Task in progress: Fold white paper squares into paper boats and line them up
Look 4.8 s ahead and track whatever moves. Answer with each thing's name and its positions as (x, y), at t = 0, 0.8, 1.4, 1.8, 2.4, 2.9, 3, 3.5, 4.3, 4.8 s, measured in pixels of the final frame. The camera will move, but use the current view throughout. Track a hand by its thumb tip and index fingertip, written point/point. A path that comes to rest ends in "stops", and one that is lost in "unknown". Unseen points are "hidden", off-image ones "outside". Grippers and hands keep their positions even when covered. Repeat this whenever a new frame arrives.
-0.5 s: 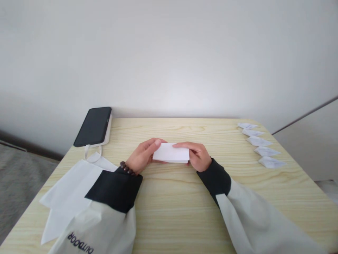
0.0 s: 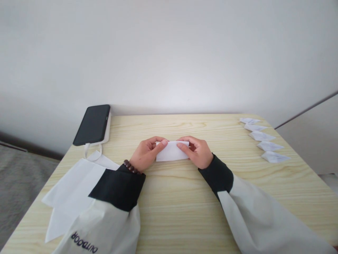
white origami paper: (172, 151) (172, 152) (172, 152) (171, 152) (172, 152) (172, 154) (172, 154) (174, 158) (168, 153) (174, 159)
left hand: (169, 143)/(169, 145) (169, 143)/(169, 144) (168, 143)/(169, 144) (169, 143)/(170, 145) (170, 146)/(170, 147) (170, 146)/(170, 149) (170, 146)/(170, 149) (174, 149)/(174, 151) (167, 145)/(166, 148) (172, 150)/(172, 151)
right hand: (178, 145)/(176, 144) (177, 148)/(175, 145) (177, 148)/(175, 145) (178, 148)/(176, 145) (178, 148)/(176, 145) (177, 150)/(176, 147) (177, 150)/(175, 147) (177, 150)/(177, 151) (183, 146)/(182, 147) (176, 152)/(175, 154)

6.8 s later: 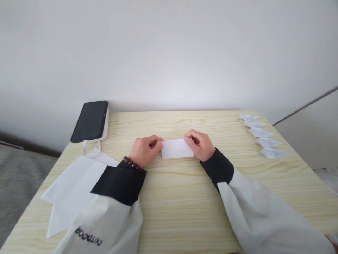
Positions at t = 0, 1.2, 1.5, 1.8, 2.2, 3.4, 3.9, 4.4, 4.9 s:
white origami paper: (177, 148) (172, 144) (169, 145) (169, 146) (169, 146) (169, 145) (169, 146) (169, 152) (167, 155)
left hand: (160, 142)/(164, 144) (167, 147)/(170, 139) (165, 146)/(169, 138) (165, 145)/(170, 138) (165, 146)/(171, 139) (165, 144)/(170, 139) (167, 145)/(168, 139) (171, 148)/(169, 144) (172, 145)/(170, 148)
right hand: (185, 138)/(187, 144) (179, 139)/(179, 140) (179, 145)/(171, 144) (178, 146)/(172, 145) (179, 145)/(172, 146) (177, 147)/(171, 143) (184, 147)/(179, 149) (177, 147)/(175, 143) (175, 149)/(175, 152)

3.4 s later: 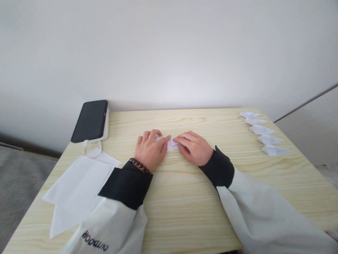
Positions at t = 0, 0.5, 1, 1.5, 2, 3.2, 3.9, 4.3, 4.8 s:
white origami paper: (171, 144) (171, 144) (171, 151) (169, 154) (171, 157) (173, 154) (173, 144) (173, 143) (172, 137)
left hand: (167, 143)/(171, 137) (169, 143)/(170, 138) (173, 146)/(170, 143) (174, 144)/(172, 147) (176, 147)/(176, 150) (171, 143)/(170, 150) (165, 142)/(169, 140) (167, 147)/(172, 138) (169, 145)/(170, 138)
right hand: (179, 146)/(173, 142) (186, 145)/(181, 147) (179, 145)/(177, 142) (177, 148)/(177, 150) (178, 150)/(178, 153) (185, 141)/(186, 145) (175, 154)/(175, 145) (175, 156)/(175, 151) (182, 143)/(179, 144)

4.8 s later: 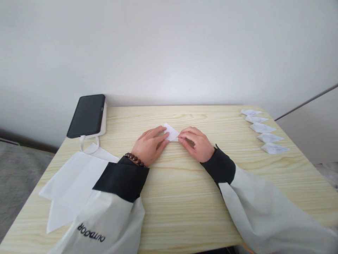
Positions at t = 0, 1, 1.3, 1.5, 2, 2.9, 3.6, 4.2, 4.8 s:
left hand: (168, 142)/(170, 135) (169, 144)/(173, 144) (171, 148)/(173, 148) (175, 148)/(172, 148) (169, 142)/(170, 143) (172, 146)/(175, 144) unknown
right hand: (181, 140)/(178, 141) (180, 137)/(181, 138) (180, 137)/(181, 138) (180, 137)/(182, 140) (180, 138)/(180, 139) (179, 137)/(183, 141) (179, 137)/(183, 140) (179, 136)/(182, 138) (188, 140)/(182, 132)

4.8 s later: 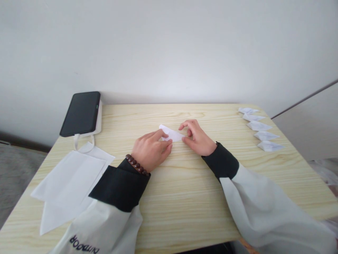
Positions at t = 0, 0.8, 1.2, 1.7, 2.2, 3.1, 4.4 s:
white origami paper: (171, 134) (169, 136) (169, 139) (170, 140) (170, 141) (171, 141) (173, 138)
left hand: (171, 145)/(171, 145) (169, 145)/(168, 147) (165, 141)/(166, 133) (165, 141)/(166, 133) (166, 141)/(168, 137) (164, 142)/(170, 138) (169, 140)/(167, 126)
right hand: (186, 139)/(180, 131) (182, 138)/(178, 130) (176, 139)/(175, 133) (177, 139)/(175, 136) (177, 139)/(171, 138) (181, 140)/(173, 137) (184, 133)/(180, 135)

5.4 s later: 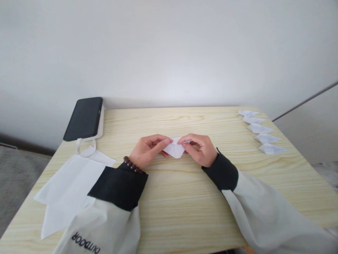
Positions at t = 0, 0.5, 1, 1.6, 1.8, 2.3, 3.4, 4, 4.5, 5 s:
white origami paper: (175, 147) (174, 145) (173, 149) (173, 150) (175, 151) (175, 147) (171, 142) stops
left hand: (172, 143)/(173, 143) (173, 149)/(171, 140) (171, 144)/(170, 143) (172, 147)/(171, 143) (172, 145)/(170, 145) (175, 150)/(172, 144) (166, 143)/(169, 143) (164, 143)/(167, 141) stops
right hand: (183, 145)/(178, 145) (180, 145)/(178, 143) (183, 148)/(176, 148) (181, 150)/(176, 150) (183, 149)/(176, 151) (180, 148)/(177, 139) (183, 142)/(178, 145) (180, 142)/(177, 140) (180, 142)/(176, 141) (181, 143)/(174, 139)

